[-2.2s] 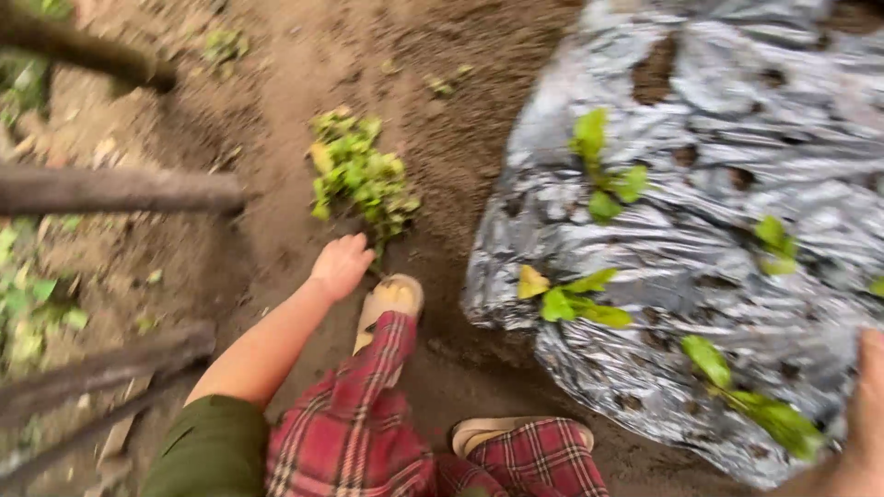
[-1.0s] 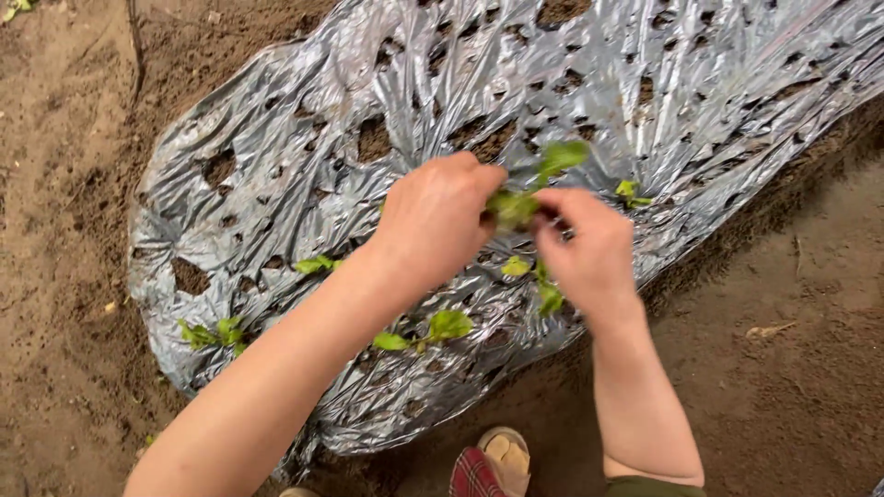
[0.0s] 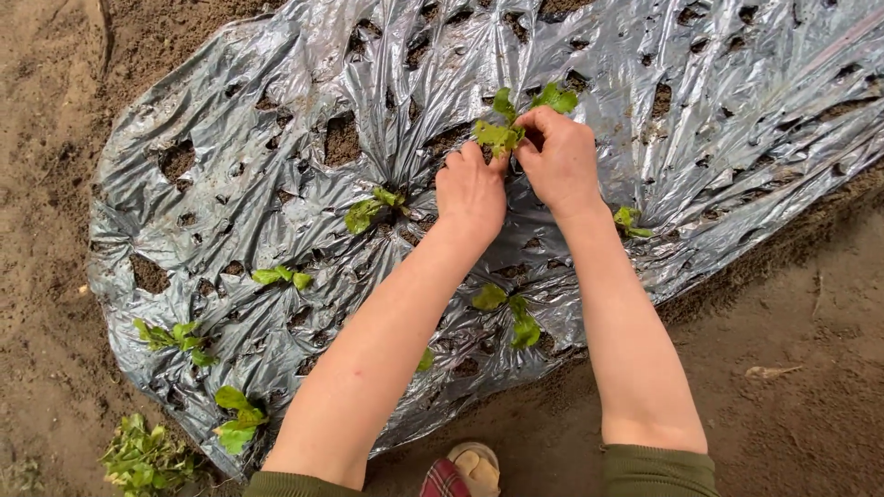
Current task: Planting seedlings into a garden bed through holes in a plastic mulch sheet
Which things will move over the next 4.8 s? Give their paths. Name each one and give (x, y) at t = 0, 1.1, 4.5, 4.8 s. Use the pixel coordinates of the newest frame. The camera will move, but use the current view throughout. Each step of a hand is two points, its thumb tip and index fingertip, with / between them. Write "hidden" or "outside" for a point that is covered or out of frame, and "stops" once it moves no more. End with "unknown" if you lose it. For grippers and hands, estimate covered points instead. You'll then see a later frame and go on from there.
seedling with ragged yellow-green leaves: (518, 121) (505, 133) hidden (462, 171)
small seedling with a wilted yellowish leaf: hidden hidden outside (34, 481)
left hand: (494, 174)/(496, 163) (485, 173)/(481, 153) outside/(64, 489) (66, 481)/(50, 462)
right hand: (521, 140)/(517, 123) (517, 169)/(513, 138) unknown

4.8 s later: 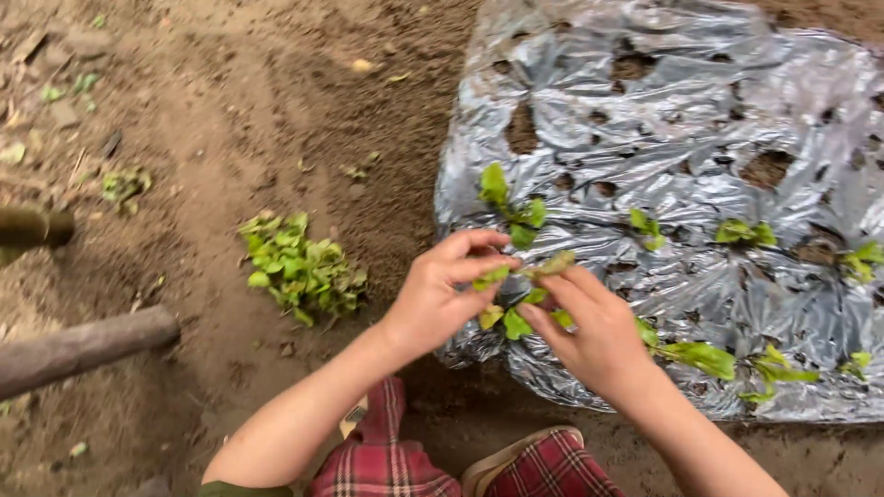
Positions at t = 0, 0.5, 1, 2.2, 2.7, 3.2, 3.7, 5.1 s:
small seedling with a wilted yellowish leaf: (522, 271) (579, 248) (709, 184) (534, 88) (534, 102) (538, 97) (552, 98) (552, 98)
left hand: (499, 281)/(512, 258) (520, 265)/(530, 227) (474, 156)/(489, 136) (504, 116)/(503, 108) (509, 113)/(512, 101) (512, 116)/(516, 105) (458, 126)/(469, 108) (276, 279)/(267, 259)
right hand: (526, 308)/(532, 281) (540, 268)/(535, 267) (632, 192)/(641, 189) (509, 112)/(519, 92) (514, 127)/(522, 99) (520, 117)/(531, 100) (597, 142)/(618, 106) (544, 128)/(550, 111)

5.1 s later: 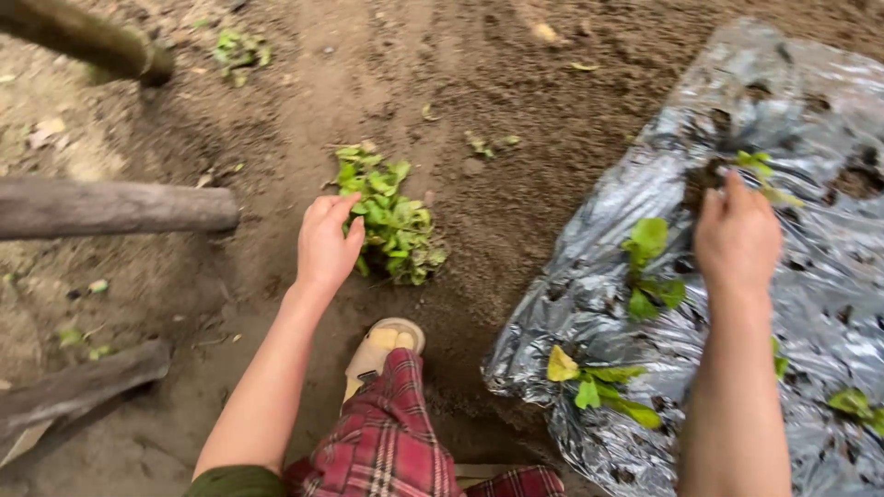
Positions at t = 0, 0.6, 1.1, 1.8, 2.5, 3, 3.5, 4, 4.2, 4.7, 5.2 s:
small seedling with upright green leaves: hidden hidden hidden hidden (529, 292) outside outside outside outside (862, 248) (838, 238)
left hand: (357, 218)/(356, 193) (352, 169)/(356, 154) (350, 184)/(362, 176) (391, 229)/(404, 215) (526, 308)/(529, 302) (685, 334)/(707, 314) (842, 279)/(841, 274) (817, 271)/(815, 259) (809, 269)/(816, 261) (805, 267)/(814, 254) (803, 268)/(807, 259)
right hand: (712, 194)/(727, 178) (794, 310)/(793, 327) (749, 313)/(781, 282) (742, 314)/(774, 281) (589, 323)/(586, 300) (877, 333)/(865, 356) outside (852, 275)/(860, 277) (857, 273)/(863, 275) (840, 265)/(846, 267) (819, 260)/(824, 262)

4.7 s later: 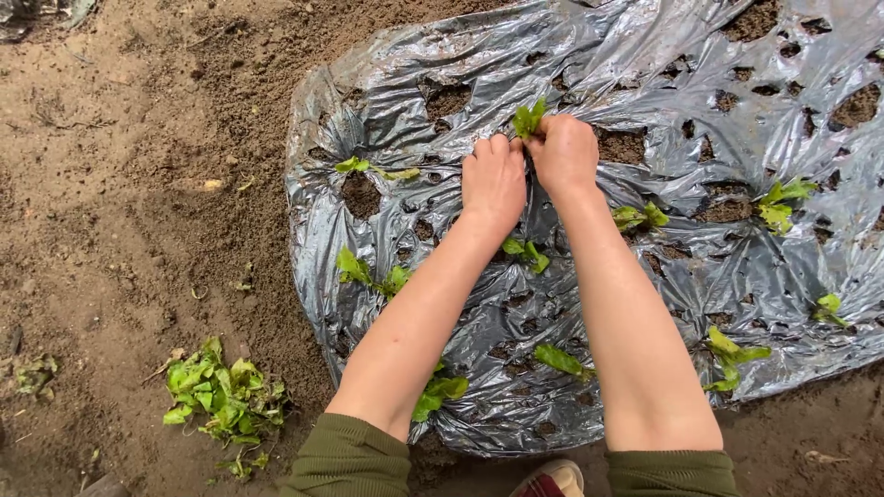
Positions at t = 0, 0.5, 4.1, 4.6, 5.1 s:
seedling with rounded green leaves: hidden hidden (175, 399) (197, 401) (202, 378)
seedling with long light-green leaves: hidden hidden (218, 340) (244, 328) (244, 328)
left hand: (515, 162)/(513, 148) (510, 166)/(510, 157) (216, 404)/(212, 394) (208, 405)/(210, 405) (209, 399)/(215, 398)

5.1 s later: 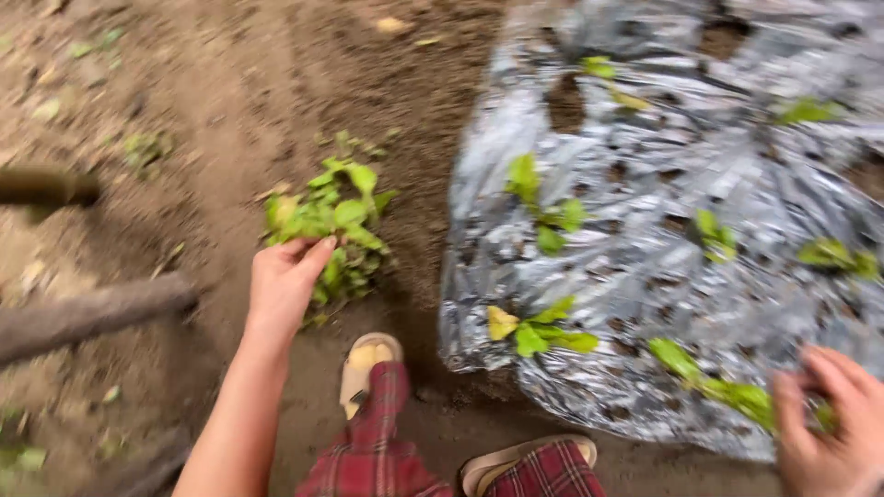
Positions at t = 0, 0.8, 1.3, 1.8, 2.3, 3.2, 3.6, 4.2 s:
seedling with rounded green leaves: (331, 221) outside outside outside outside outside outside outside
left hand: (334, 244)/(335, 246) (851, 381)/(881, 365) (645, 305)/(664, 264) (614, 304)/(630, 269) (587, 303)/(598, 272) (584, 299)/(593, 272) (586, 299)/(595, 272) (592, 305)/(599, 278)
right hand: (773, 370)/(789, 352) (830, 353)/(829, 366) outside outside outside outside outside outside

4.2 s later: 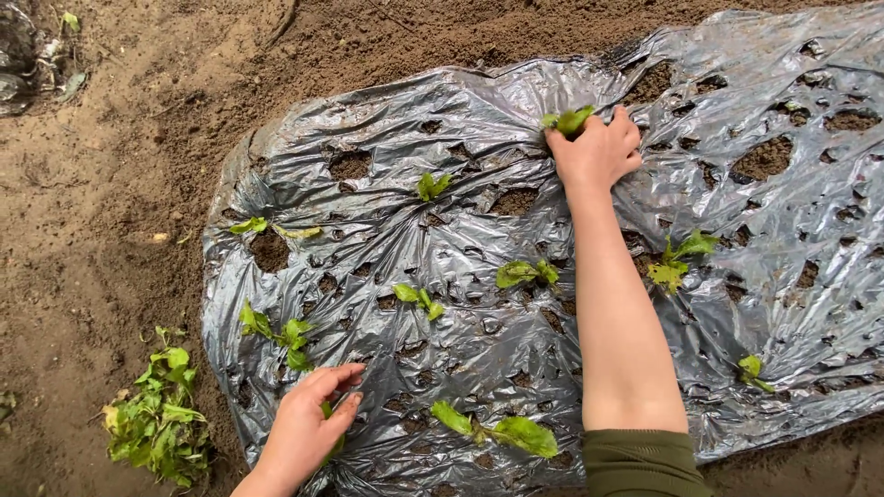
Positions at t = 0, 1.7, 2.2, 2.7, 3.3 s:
seedling with rounded green leaves: (568, 121) hidden hidden hidden (523, 162)
seedling with long light-green leaves: (177, 367) (177, 367) (179, 366) (124, 366) (158, 332)
left hand: (357, 398)/(362, 370) (146, 448)/(134, 436) (216, 383)/(205, 382) (151, 399)/(153, 396) (185, 363)/(190, 350)

